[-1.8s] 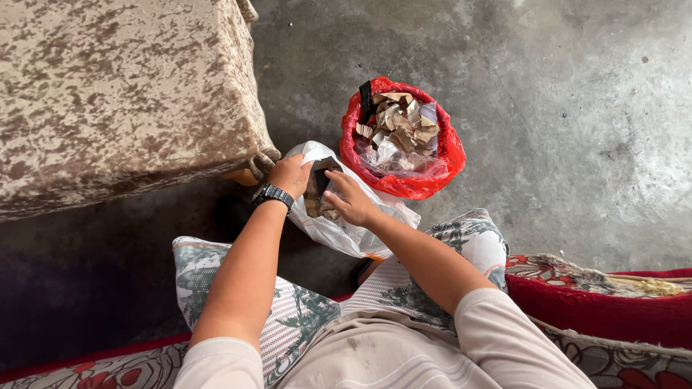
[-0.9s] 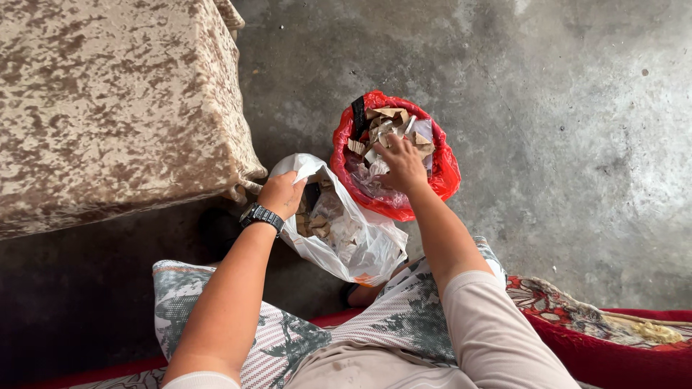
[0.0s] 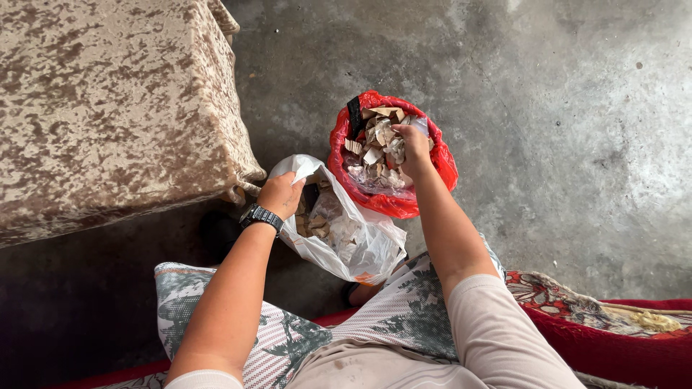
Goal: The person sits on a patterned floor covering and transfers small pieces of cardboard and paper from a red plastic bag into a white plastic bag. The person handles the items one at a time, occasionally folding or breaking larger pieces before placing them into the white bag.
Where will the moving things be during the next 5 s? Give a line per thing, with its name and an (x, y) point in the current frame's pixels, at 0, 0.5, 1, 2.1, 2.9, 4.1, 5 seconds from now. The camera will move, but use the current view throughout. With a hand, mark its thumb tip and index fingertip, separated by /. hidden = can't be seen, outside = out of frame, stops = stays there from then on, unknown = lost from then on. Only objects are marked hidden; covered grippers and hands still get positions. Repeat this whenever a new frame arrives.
right hand: (400, 130)/(394, 129) (387, 140)/(391, 120) (390, 128)/(391, 114) (392, 116)/(404, 111) (390, 119)/(386, 116) (310, 200)/(306, 189) (390, 134)/(393, 126)

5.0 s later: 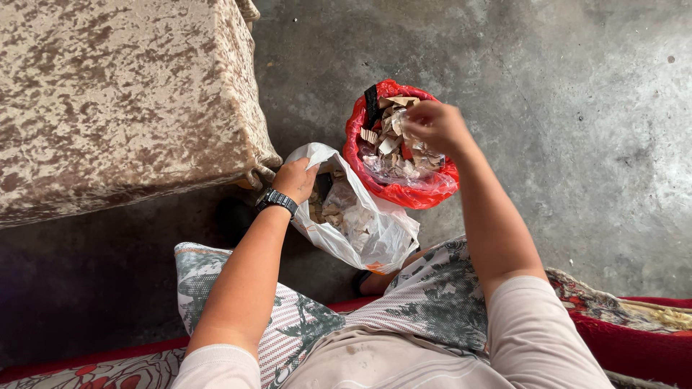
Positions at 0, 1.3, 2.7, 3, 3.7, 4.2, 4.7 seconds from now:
clear plastic with brown paper: hidden (425, 131) (420, 123) (424, 116) (422, 110) (427, 108) (446, 98)
right hand: (405, 124)/(408, 116) (411, 151)/(427, 130) (434, 116)/(435, 105) (438, 108)/(437, 97) (412, 137)/(432, 84) (419, 119)/(420, 105) (439, 115)/(434, 98)

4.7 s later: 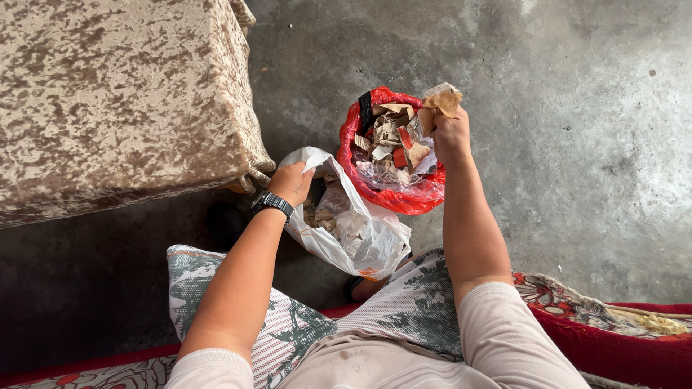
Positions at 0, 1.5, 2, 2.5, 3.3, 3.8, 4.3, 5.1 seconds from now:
clear plastic with brown paper: (440, 104) (421, 110) (356, 163) (317, 212) (346, 226) (364, 235) stops
right hand: (433, 120)/(428, 104) (416, 116)/(425, 99) (352, 168)/(348, 166) (315, 213)/(316, 203) (354, 231)/(353, 227) (358, 194)/(353, 180) (402, 184)/(387, 172) (382, 181)/(393, 146)

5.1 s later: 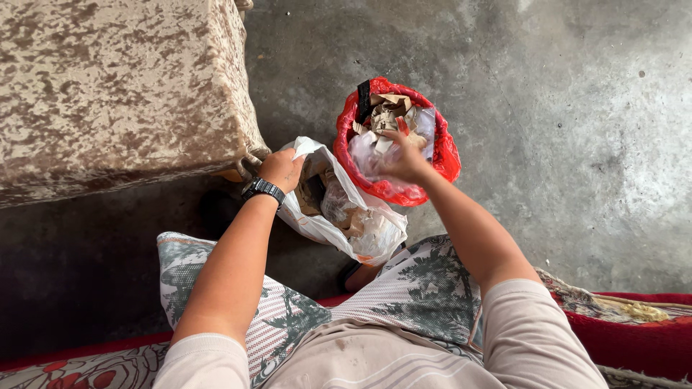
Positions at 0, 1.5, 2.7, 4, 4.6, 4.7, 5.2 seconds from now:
crumpled clear plastic wrap: (373, 157) (388, 140) (397, 142) (317, 173) (317, 178) (320, 182) (333, 193)
right hand: (376, 172)/(387, 137) (388, 155)/(392, 120) (377, 141)/(388, 144) (306, 172)/(311, 184) (307, 214)/(313, 185) (329, 212)/(313, 195) (317, 217)/(311, 210)

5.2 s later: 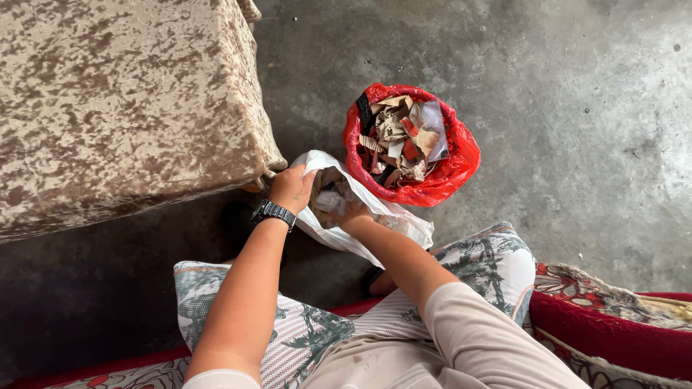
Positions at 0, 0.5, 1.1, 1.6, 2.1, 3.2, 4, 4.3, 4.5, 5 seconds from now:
black flat strip: (364, 112) (364, 112) (370, 124) (375, 133) (389, 155) (404, 192) (406, 167) (427, 148) (432, 149) (436, 162)
right hand: (335, 224)/(329, 216) (340, 222)/(327, 214) (365, 113)/(350, 85) (386, 137)/(385, 133) (408, 167)/(408, 152) (417, 197)/(429, 184) (410, 156)/(421, 148) (437, 138)/(439, 128) (441, 129)/(446, 127) (431, 133)/(440, 138)

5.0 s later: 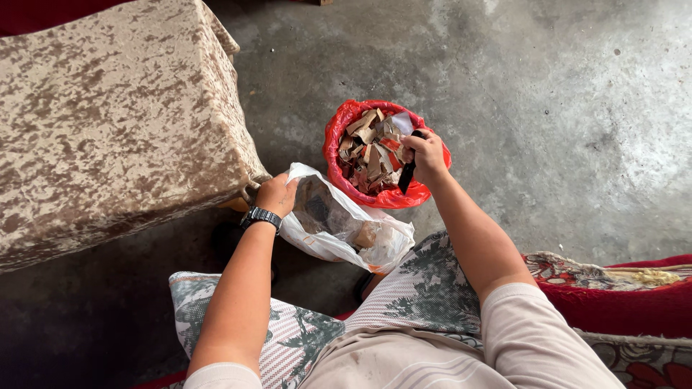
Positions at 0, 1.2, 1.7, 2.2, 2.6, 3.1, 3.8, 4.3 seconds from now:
black flat strip: (410, 163) (337, 193) (321, 192) (324, 188) (327, 192) (333, 178) (330, 190) (331, 202)
left hand: (296, 180)/(292, 181) (325, 200)/(321, 196) (309, 182)/(318, 178) (311, 171)/(317, 172) (313, 174)/(322, 181) (315, 184)/(331, 173) (318, 181)/(319, 170) (331, 188)/(333, 187)
right hand: (403, 138)/(412, 141) (351, 179)/(352, 185) (330, 220)/(324, 199) (335, 207)/(333, 190) (334, 211)/(329, 177) (354, 175)/(345, 185) (337, 211)/(339, 205) (332, 220)/(326, 187)

